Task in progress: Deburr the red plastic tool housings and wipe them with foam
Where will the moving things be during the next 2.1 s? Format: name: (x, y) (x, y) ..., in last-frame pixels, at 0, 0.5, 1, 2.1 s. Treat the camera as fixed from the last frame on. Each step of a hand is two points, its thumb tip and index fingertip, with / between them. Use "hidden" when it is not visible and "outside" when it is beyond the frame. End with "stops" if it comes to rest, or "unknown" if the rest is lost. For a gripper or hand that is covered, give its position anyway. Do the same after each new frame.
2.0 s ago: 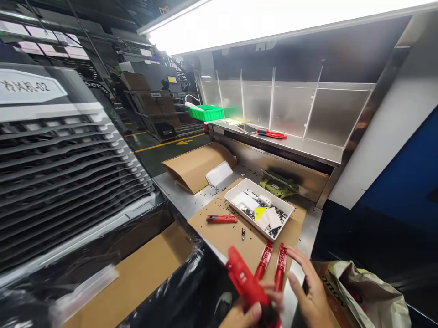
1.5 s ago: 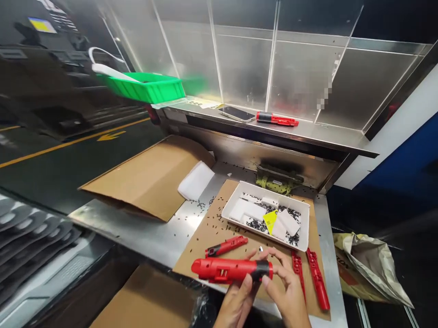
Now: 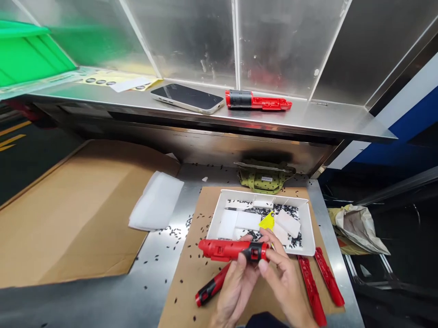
red tool housing with black grip: (234, 251) (246, 245) (241, 242) (223, 206)
left hand: (241, 254)/(249, 237) (244, 244)/(254, 229) (247, 245)/(252, 229) (237, 211)/(235, 207)
right hand: (259, 262)/(250, 252) (260, 264)/(258, 260) (252, 262)/(250, 242) (273, 276)/(266, 267)

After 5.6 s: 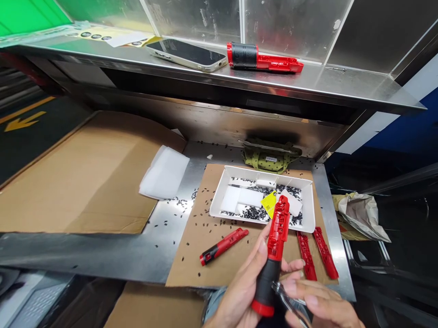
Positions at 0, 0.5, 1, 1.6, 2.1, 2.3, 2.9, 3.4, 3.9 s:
red tool housing with black grip: (273, 255) (271, 252) (266, 248) (232, 228) (252, 238) (252, 240) (256, 244) (263, 255) (257, 256)
small metal clippers: hidden hidden (292, 285) (267, 243) stops
small white foam pad: (293, 203) (293, 203) (293, 203) (289, 198) (271, 195) (270, 212) (259, 253) (280, 228) (281, 223)
left hand: (266, 241)/(266, 235) (263, 236)/(265, 236) (256, 231)/(266, 223) (231, 229)/(228, 218) (244, 230)/(258, 227) (241, 232)/(259, 229) (243, 237)/(264, 234) (252, 240)/(272, 283) (248, 236)/(271, 260)

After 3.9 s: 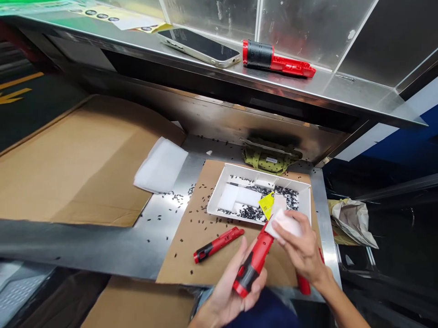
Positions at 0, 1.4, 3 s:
red tool housing with black grip: (256, 258) (253, 243) (260, 243)
small white foam pad: (284, 227) (285, 207) (272, 236)
left hand: (247, 238)/(269, 263) (251, 242)/(237, 284) (270, 268)/(257, 228)
right hand: (280, 253)/(264, 243) (279, 235)/(265, 220) (281, 241)/(269, 223)

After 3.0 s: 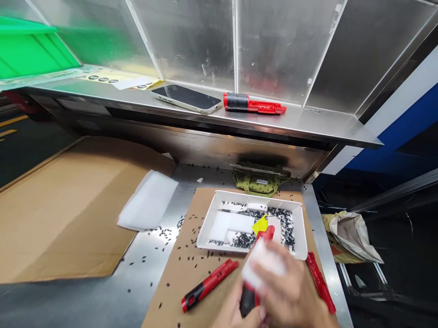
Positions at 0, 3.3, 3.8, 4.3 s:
red tool housing with black grip: (254, 275) hidden hidden (244, 293)
small white foam pad: (264, 265) (285, 228) (288, 239) (282, 269)
right hand: (272, 271)/(259, 252) (286, 244)/(285, 222) (284, 254)/(273, 240) (281, 287)/(267, 268)

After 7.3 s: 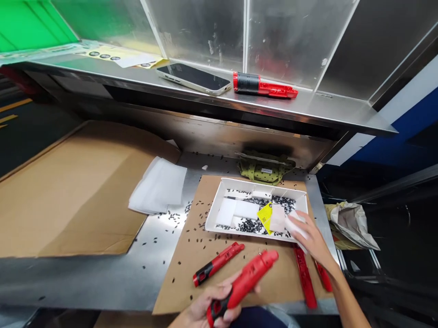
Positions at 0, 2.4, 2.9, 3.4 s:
red tool housing with black grip: (243, 285) outside outside outside
small white foam pad: (296, 224) (312, 220) stops
left hand: (233, 293)/(252, 278) outside outside outside

